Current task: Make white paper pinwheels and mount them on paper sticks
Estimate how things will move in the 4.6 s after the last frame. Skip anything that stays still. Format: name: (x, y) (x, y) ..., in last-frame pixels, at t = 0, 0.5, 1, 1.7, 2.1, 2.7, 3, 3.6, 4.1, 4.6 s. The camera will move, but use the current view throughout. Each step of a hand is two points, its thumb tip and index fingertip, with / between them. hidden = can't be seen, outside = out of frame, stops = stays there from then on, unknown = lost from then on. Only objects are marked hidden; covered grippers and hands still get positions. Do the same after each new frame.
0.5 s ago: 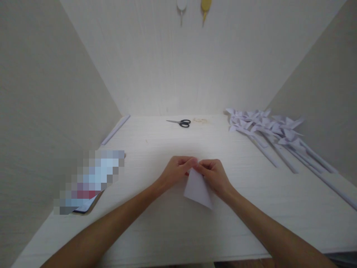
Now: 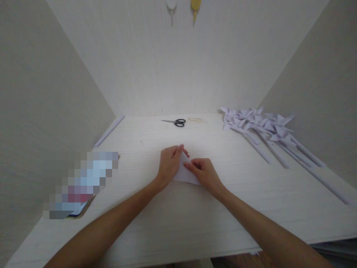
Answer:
creased white paper square: (184, 170) (172, 160) (173, 159) (175, 163) (176, 165) (181, 173) (181, 167) (175, 158) (167, 152) (181, 163)
left hand: (183, 146)/(187, 156) (162, 136)/(168, 145) (161, 137)/(167, 145) (167, 138)/(170, 149) (171, 139)/(174, 151) (181, 145)/(184, 157) (185, 148)/(185, 158) (174, 141)/(177, 148) (164, 137)/(169, 141) (186, 151)/(185, 153)
right hand: (184, 163)/(190, 175) (179, 173)/(180, 166) (182, 167)/(180, 175) (180, 166)/(178, 177) (181, 165)/(183, 178) (180, 166)/(182, 181) (183, 162)/(182, 177) (184, 161)/(186, 177) (195, 154)/(194, 163) (188, 161)/(190, 170)

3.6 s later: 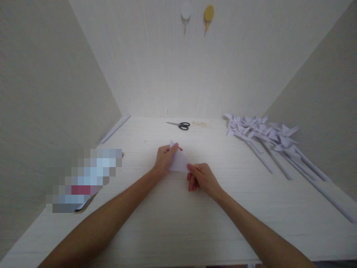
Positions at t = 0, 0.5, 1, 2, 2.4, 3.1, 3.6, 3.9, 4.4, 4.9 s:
creased white paper square: (177, 160) (170, 153) (183, 166) (187, 157) (189, 158) (195, 157) (195, 162) (194, 158) (196, 164) (199, 164)
left hand: (178, 143)/(179, 150) (169, 139)/(172, 143) (189, 154)/(188, 156) (185, 151)/(194, 148) (183, 150)/(194, 148) (191, 165)/(194, 156) (189, 160)/(197, 153) (189, 164)/(194, 156) (189, 162)/(198, 153) (184, 167)/(201, 162)
right hand: (187, 164)/(188, 180) (198, 158)/(196, 167) (190, 164)/(192, 173) (196, 159)/(195, 155) (184, 171)/(195, 150) (202, 154)/(194, 155) (200, 154)/(195, 155) (196, 157)/(194, 153) (195, 159)/(194, 157) (201, 156)/(198, 154)

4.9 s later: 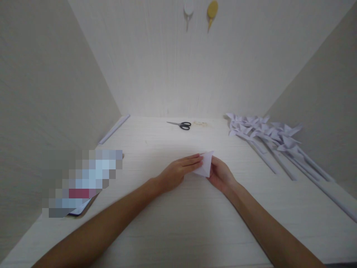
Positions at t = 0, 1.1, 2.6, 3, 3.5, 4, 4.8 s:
creased white paper square: (203, 165) (199, 172) (205, 160) stops
left hand: (188, 169)/(206, 163) (200, 162)/(198, 171) (193, 162)/(191, 155) (190, 158)/(187, 148) (190, 158)/(186, 147) (188, 156)/(184, 145) (190, 157)/(189, 148)
right hand: (204, 157)/(202, 154) (205, 156)/(196, 156) (221, 147)/(221, 152) (223, 146)/(222, 148) (223, 146)/(222, 147) (223, 147)/(222, 148) (223, 146)/(222, 153)

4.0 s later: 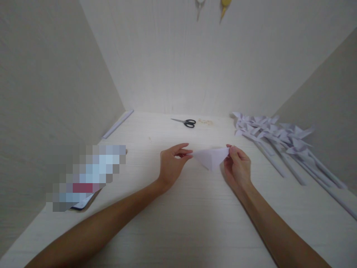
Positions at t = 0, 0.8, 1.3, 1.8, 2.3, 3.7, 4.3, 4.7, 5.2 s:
creased white paper square: (211, 158) (211, 159) (210, 162) (205, 166) (202, 172) (196, 177) (165, 149) (191, 172) (185, 143)
left hand: (193, 155)/(189, 144) (195, 156)/(194, 147) (195, 160)/(195, 154) (196, 165)/(196, 166) (203, 161)/(194, 169) (193, 149)/(189, 159) (159, 131)/(159, 140) (189, 142)/(193, 153) (189, 147)/(192, 149)
right hand: (231, 147)/(229, 148) (230, 147)/(229, 153) (227, 146)/(230, 153) (221, 150)/(221, 158) (216, 154)/(216, 163) (196, 166)/(198, 173) (205, 163)/(207, 172) (197, 167)/(200, 172) (196, 145)/(197, 146)

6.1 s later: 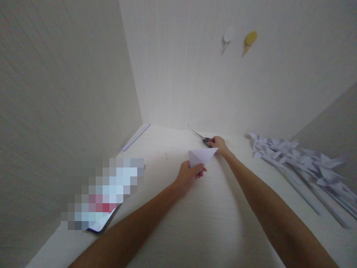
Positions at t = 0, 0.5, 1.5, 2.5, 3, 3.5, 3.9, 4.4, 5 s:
creased white paper square: (201, 158) (204, 150) (212, 158) (213, 159) (212, 157) (212, 157) (212, 157) (200, 157) (208, 166)
black-handled scissors: (204, 139) (243, 180) (233, 202) (232, 202) (232, 201) (231, 200) (231, 200) (238, 180) (210, 141)
left hand: (204, 164)/(204, 167) (206, 159)/(205, 160) (214, 168)/(216, 169) (213, 169)/(216, 169) (216, 167)/(217, 167) (217, 166)/(218, 167) (216, 166)/(217, 167) (205, 164)/(203, 160) (211, 172)/(213, 171)
right hand: (208, 143)/(210, 144) (240, 183)/(237, 198) (233, 209)/(244, 226) (231, 210)/(243, 225) (231, 208)/(242, 228) (229, 207)/(241, 226) (229, 206)/(241, 225) (237, 186)/(235, 194) (214, 143)/(217, 144)

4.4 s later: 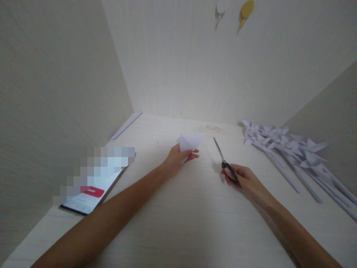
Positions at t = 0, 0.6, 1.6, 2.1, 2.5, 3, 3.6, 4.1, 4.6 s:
creased white paper square: (190, 144) (197, 151) (190, 143) (198, 155) (198, 153) (197, 153) (196, 153) (188, 147) (187, 143)
black-handled scissors: (225, 164) (203, 128) (200, 128) (200, 128) (200, 128) (200, 128) (200, 128) (199, 128) (211, 131)
left hand: (195, 150)/(194, 146) (199, 157)/(202, 156) (189, 144)/(194, 152) (194, 151)/(195, 156) (196, 151)/(197, 151) (197, 152)/(195, 151) (197, 154)/(195, 153) (187, 145)/(186, 148) (185, 143)/(183, 146)
right hand: (224, 169)/(223, 177) (206, 130)/(209, 131) (218, 131)/(212, 135) (202, 156)/(199, 154) (205, 155)/(201, 155) (205, 155)/(201, 155) (206, 147)/(203, 150) (206, 129)/(206, 129) (211, 135)/(212, 139)

